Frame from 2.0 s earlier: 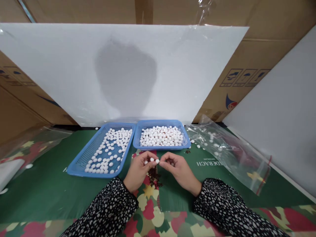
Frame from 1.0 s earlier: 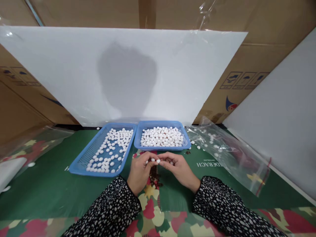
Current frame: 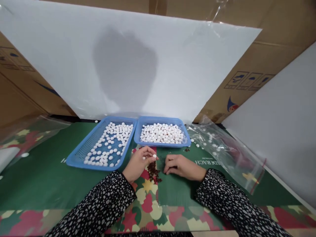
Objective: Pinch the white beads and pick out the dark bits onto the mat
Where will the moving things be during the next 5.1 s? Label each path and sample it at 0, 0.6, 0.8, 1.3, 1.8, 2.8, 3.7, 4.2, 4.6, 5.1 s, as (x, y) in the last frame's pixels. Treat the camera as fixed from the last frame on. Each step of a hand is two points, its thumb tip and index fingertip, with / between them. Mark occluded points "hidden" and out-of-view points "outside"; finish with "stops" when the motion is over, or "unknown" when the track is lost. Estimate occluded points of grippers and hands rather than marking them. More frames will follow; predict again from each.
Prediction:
white bead: (144, 158) (146, 157) (145, 158) (146, 158) (149, 157) (156, 156) (150, 149) hidden hidden hidden
left hand: (157, 156)/(155, 154) (159, 158)/(157, 156) (159, 158)/(157, 157) (159, 156)/(154, 156) (156, 154)/(153, 154) (159, 156)/(154, 157) (148, 148)/(146, 148) (126, 141)/(130, 131) (129, 137)/(129, 138) (119, 126)/(115, 131)
right hand: (166, 172)/(164, 175) (161, 158)/(161, 160) (160, 158)/(161, 159) (160, 158)/(157, 153) (159, 165)/(158, 165) (161, 155)/(158, 155) (152, 149)/(151, 146) (168, 146)/(163, 146) (170, 153)/(166, 153) (163, 160)/(162, 163)

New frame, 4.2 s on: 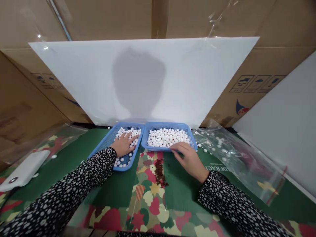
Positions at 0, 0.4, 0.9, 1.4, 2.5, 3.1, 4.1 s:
handful of white beads: hidden hidden (122, 138) (140, 138) (161, 155) (158, 154) (152, 152)
left hand: (136, 145)/(139, 136) (138, 142)/(138, 142) (129, 131)/(126, 135) (144, 131)/(145, 132) (167, 149)/(164, 153) (165, 147)/(161, 152) (156, 141)/(157, 144)
right hand: (174, 150)/(170, 150) (177, 157)/(173, 157) (170, 164)/(169, 167) (171, 148)/(172, 148) (168, 148)/(167, 148) (164, 152)/(163, 147) (165, 155)/(161, 155)

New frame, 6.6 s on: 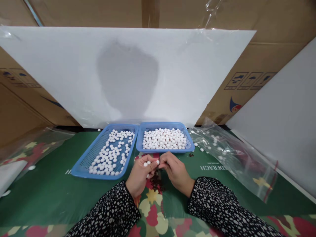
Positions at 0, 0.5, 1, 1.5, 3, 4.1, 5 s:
left hand: (160, 160)/(154, 165) (159, 161)/(155, 165) (160, 163)/(154, 165) (150, 152)/(154, 156) (159, 160)/(157, 162) (154, 154)/(153, 155) (159, 161)/(156, 162)
right hand: (161, 163)/(161, 167) (159, 162)/(157, 155) (160, 165)/(157, 164) (169, 149)/(165, 145) (160, 164)/(161, 165) (160, 169)/(160, 170) (159, 163)/(160, 164)

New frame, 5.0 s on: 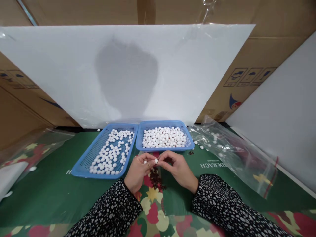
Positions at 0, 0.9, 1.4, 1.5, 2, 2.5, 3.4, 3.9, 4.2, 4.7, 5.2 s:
left hand: (158, 159)/(155, 161) (150, 154)/(150, 155) (154, 155)/(152, 155) (154, 155)/(151, 155) (155, 156)/(154, 154) (155, 156)/(155, 157) (158, 159)/(157, 161) (151, 152)/(151, 159) (149, 152)/(149, 158) (154, 154)/(152, 158) (156, 156)/(154, 157)
right hand: (158, 162)/(160, 163) (162, 160)/(158, 160) (161, 169)/(158, 170) (159, 170)/(156, 169) (159, 165)/(160, 166) (160, 160)/(160, 159) (158, 162)/(160, 163) (162, 156)/(159, 153) (170, 147)/(165, 145) (161, 163)/(159, 165) (162, 164)/(162, 164)

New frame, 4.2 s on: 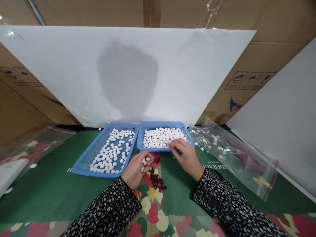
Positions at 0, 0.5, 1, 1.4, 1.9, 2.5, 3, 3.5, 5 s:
white bead: hidden hidden (154, 157) (154, 157) (159, 162) (157, 161) (158, 160) hidden hidden
left hand: (151, 151)/(150, 157) (155, 154)/(153, 157) (157, 156)/(155, 156) (158, 156)/(155, 156) (162, 162)/(156, 163) (160, 161)/(153, 163) (160, 159)/(154, 159) (151, 152)/(151, 159) (159, 157)/(157, 158)
right hand: (171, 147)/(166, 145) (162, 163)/(159, 164) (162, 164)/(162, 164) (165, 166)/(163, 168) (161, 158)/(160, 158) (159, 161)/(157, 159) (156, 164)/(157, 160) (164, 156)/(161, 157) (159, 161)/(154, 159)

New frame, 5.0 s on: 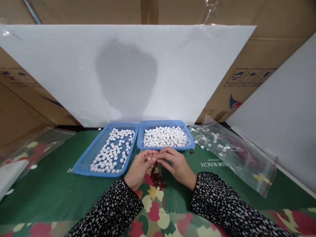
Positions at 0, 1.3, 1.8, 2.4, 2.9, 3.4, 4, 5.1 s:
right hand: (159, 160)/(154, 158) (161, 179)/(159, 180) (159, 181)/(156, 185) (162, 158)/(162, 158) (160, 160)/(161, 161) (160, 160)/(161, 162) (162, 157)/(161, 157) (168, 145)/(167, 144)

